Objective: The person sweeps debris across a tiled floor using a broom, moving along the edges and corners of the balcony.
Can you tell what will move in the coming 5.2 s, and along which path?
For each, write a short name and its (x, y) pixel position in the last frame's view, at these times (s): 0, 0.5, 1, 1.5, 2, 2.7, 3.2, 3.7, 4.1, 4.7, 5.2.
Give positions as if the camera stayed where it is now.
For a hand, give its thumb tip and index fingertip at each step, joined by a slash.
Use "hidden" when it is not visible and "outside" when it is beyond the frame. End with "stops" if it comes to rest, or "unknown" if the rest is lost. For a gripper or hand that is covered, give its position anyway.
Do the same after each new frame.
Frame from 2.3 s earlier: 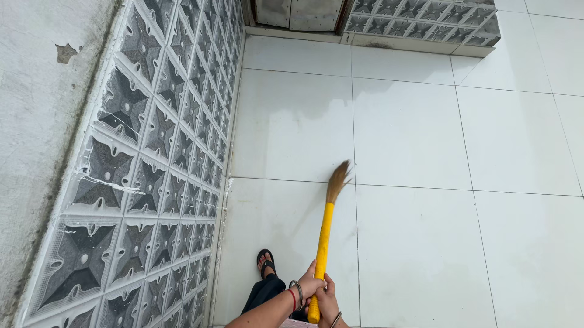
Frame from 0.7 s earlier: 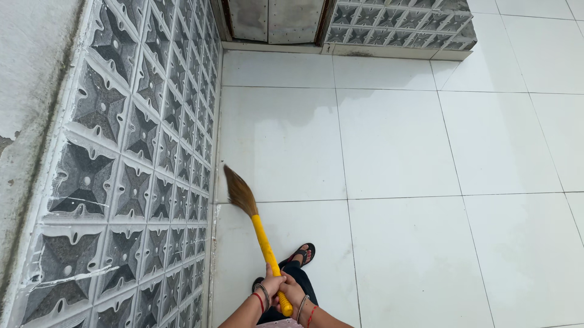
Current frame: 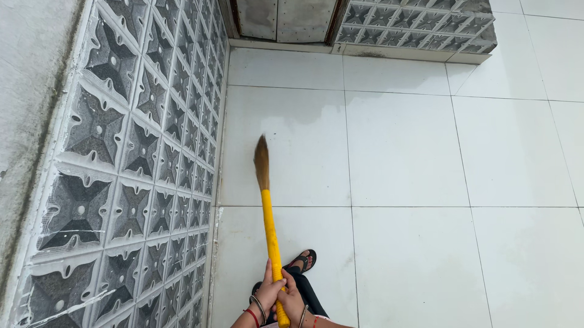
grass broom with yellow handle: (271, 231) (304, 222) (281, 212) (294, 195) (271, 180) (318, 179) (244, 151) (330, 147) (283, 130) (295, 124) (252, 103)
left hand: (284, 280)/(270, 260) (318, 265)/(303, 245) (296, 256)/(281, 243) (312, 233)/(293, 221) (283, 223)/(270, 210) (309, 211)/(303, 196) (265, 182)/(249, 177) (330, 176)/(319, 162) (298, 162)/(292, 157) (297, 160)/(283, 145) (265, 134)/(249, 124)
right hand: (279, 291)/(286, 271) (309, 270)/(314, 260) (290, 265)/(294, 249) (303, 239)/(307, 229) (275, 229)/(281, 216) (300, 209)/(310, 207) (260, 190)/(262, 180) (323, 176)/(329, 176) (291, 171)/(296, 162) (303, 147)/(308, 153) (268, 130)/(269, 134)

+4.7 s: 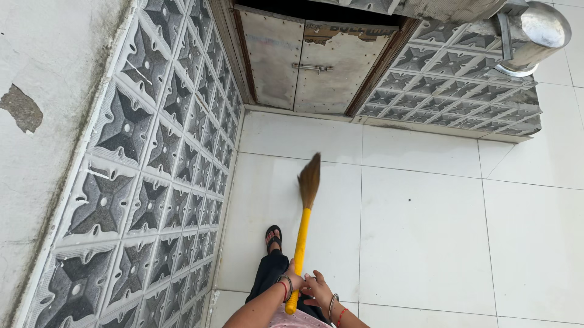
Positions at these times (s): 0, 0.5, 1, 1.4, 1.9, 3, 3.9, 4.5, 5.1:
grass broom with yellow handle: (302, 232) (257, 208) (295, 199) (240, 187) (283, 177) (337, 195) (369, 233) (333, 213) (356, 214)
left hand: (300, 284)/(286, 255) (267, 253)/(251, 230) (284, 246)/(281, 221) (253, 232)/(238, 213) (276, 221)/(274, 195) (318, 232)/(316, 206) (324, 246)/(324, 229) (334, 245)/(329, 241) (356, 264)/(351, 266)
right hand: (307, 274)/(314, 271) (268, 264)/(271, 254) (282, 253)/(294, 242) (261, 244)/(262, 239) (290, 231)/(292, 231) (321, 233)/(314, 233) (353, 276)/(365, 263) (336, 267)/(339, 249) (362, 280)/(366, 262)

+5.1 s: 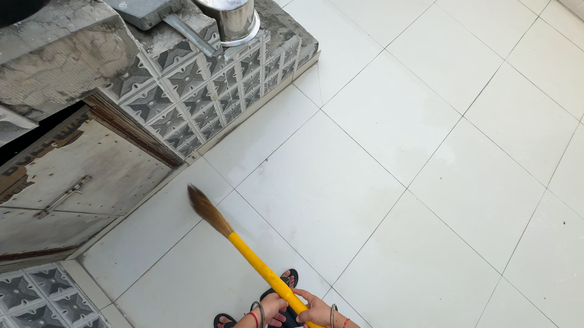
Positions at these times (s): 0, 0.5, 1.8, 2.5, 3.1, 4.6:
grass broom with yellow handle: (254, 260) (340, 249) (255, 234) (242, 230) (294, 169) (300, 147)
left hand: (289, 301)/(290, 299) (297, 293)/(295, 289) (271, 267)/(272, 265) (268, 259)/(273, 275) (283, 218)/(281, 222) (292, 176)/(291, 182)
right hand: (300, 316)/(295, 288) (358, 312)/(360, 287) (277, 285)/(281, 268) (272, 288)/(273, 268) (291, 215)/(300, 204) (285, 178)/(295, 175)

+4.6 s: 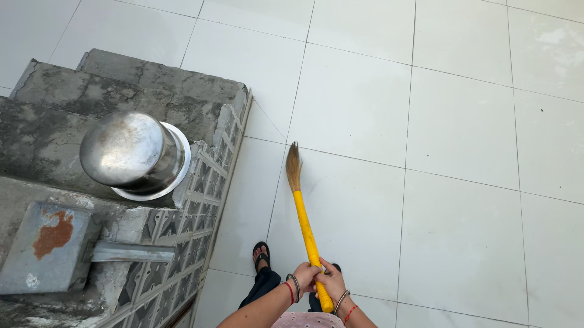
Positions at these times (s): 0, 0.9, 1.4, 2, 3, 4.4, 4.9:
grass broom with yellow handle: (306, 227) (267, 202) (276, 207) (335, 313) (301, 210) (327, 266) outside
left hand: (320, 266)/(321, 269) (261, 248)/(255, 229) (271, 252)/(267, 232) outside/(299, 310) (271, 244)/(272, 224) (291, 304)/(287, 298) outside
right hand: (315, 274)/(319, 257) (318, 307)/(320, 298) (310, 310)/(309, 301) outside (295, 293)/(287, 284) (281, 311)/(302, 302) outside

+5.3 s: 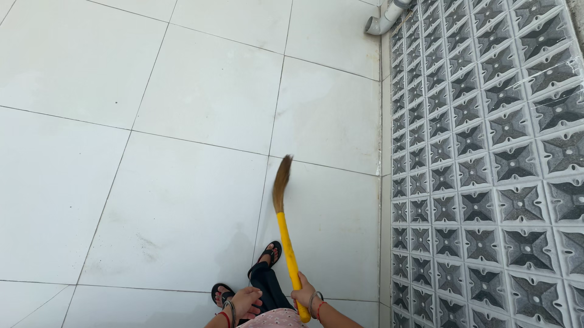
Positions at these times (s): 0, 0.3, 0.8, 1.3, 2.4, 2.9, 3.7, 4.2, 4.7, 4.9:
grass broom with yellow handle: (286, 239) (211, 232) (294, 214) (233, 208) (205, 166) (289, 150) (251, 117) (284, 132) (265, 96) (309, 100)
left hand: (263, 290)/(262, 290) (249, 265)/(253, 274) (300, 255)/(294, 251) (261, 243)/(253, 241) (243, 192)/(225, 194) (291, 183)/(282, 175) (277, 157)/(258, 155) (302, 160)/(288, 159) (301, 131)/(280, 131) (319, 130)/(307, 127)
right hand: (292, 295)/(299, 269) (243, 276)/(241, 253) (292, 257)/(298, 244) (257, 247)/(254, 232) (243, 200)/(236, 188) (282, 188)/(286, 178) (275, 163)/(275, 151) (297, 166)/(298, 157) (299, 135)/(294, 125) (314, 136)/(318, 128)

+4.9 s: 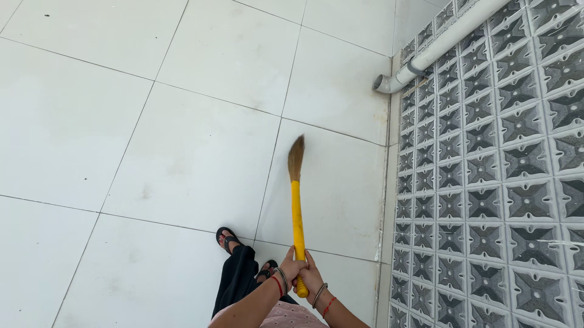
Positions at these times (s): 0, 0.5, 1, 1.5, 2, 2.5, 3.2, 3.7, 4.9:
grass broom with yellow handle: (297, 216) (217, 204) (280, 175) (215, 173) (306, 153) (238, 147) (288, 129) (249, 99) (312, 74)
left hand: (305, 263)/(294, 246) (252, 238)/(237, 235) (286, 215)/(277, 203) (257, 197)/(240, 196) (314, 184)/(302, 175) (277, 168)/(259, 169) (303, 153)/(292, 151) (283, 133)/(263, 131) (326, 99)/(312, 97)
right hand: (299, 273)/(306, 251) (246, 247)/(241, 229) (280, 222)/(286, 207) (257, 206)/(247, 192) (309, 193)/(313, 180) (276, 179)/(268, 166) (297, 161)/(299, 150) (280, 136)/(275, 126) (319, 105)/(320, 98)

